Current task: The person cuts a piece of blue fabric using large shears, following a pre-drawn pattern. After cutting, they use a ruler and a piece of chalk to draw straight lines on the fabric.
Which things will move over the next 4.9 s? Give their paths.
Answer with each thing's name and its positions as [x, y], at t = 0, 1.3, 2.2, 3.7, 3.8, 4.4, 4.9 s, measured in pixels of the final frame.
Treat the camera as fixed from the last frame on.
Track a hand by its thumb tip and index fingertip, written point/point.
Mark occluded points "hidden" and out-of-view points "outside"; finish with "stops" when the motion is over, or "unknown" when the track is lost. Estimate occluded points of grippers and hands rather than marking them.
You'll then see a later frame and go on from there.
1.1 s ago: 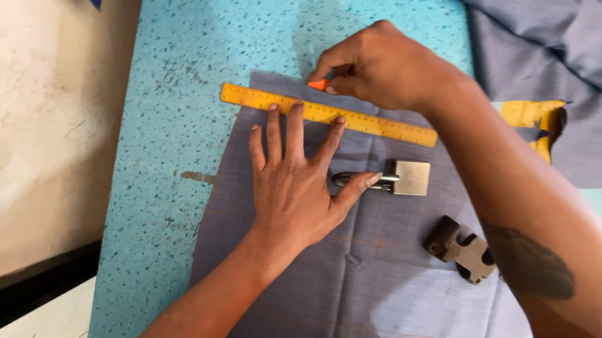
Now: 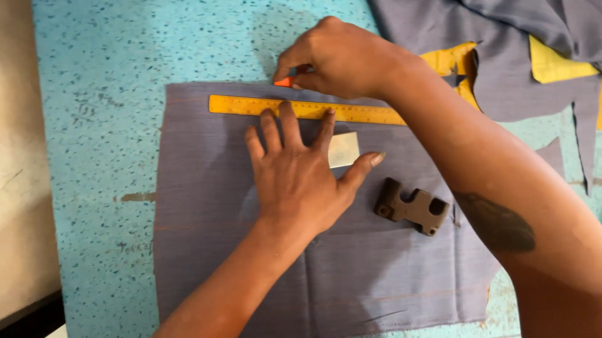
yellow ruler: [316, 111] [368, 109] [397, 107] hidden [334, 133] [301, 142] [281, 249]
orange tailor's chalk: [283, 83] [372, 86] [404, 83] [451, 209] [450, 210] [443, 304] [424, 302]
silver long-shackle padlock: [340, 150] [340, 150] [340, 150] hidden [347, 156] [333, 155] [304, 265]
dark notched metal weight: [412, 207] [412, 207] [412, 207] [412, 187] [412, 185] [398, 264] [386, 265]
left hand: [374, 154]/[327, 110] [425, 152]/[377, 105] [460, 150]/[412, 102] unknown
right hand: [295, 81]/[278, 82] [378, 84]/[364, 87] [416, 82]/[401, 87] [422, 211]/[443, 193] [421, 210]/[437, 186] [409, 289]/[421, 268] [392, 290]/[405, 267]

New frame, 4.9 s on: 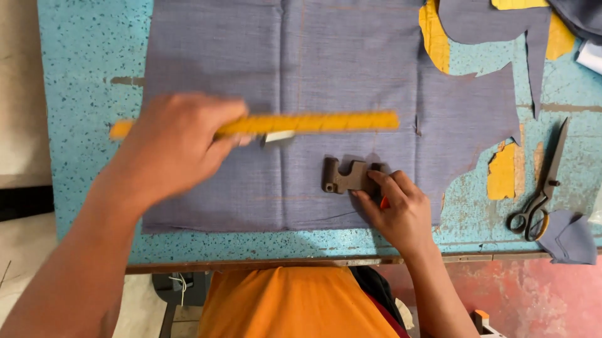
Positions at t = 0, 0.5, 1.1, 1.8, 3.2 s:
yellow ruler: [255, 125] [212, 171] [207, 171] [262, 148] [234, 119]
orange tailor's chalk: [384, 202] [386, 202] [407, 203] [437, 127] outside
silver long-shackle padlock: [275, 137] [243, 184] [240, 187] hidden [193, 190]
left hand: [241, 135]/[233, 147] [209, 185]/[206, 182] [215, 186]/[215, 157] [278, 150]/[221, 126] [276, 115]/[175, 114]
right hand: [357, 193]/[370, 173] [356, 194]/[372, 170] [375, 192]/[389, 170] [438, 130]/[448, 125] outside

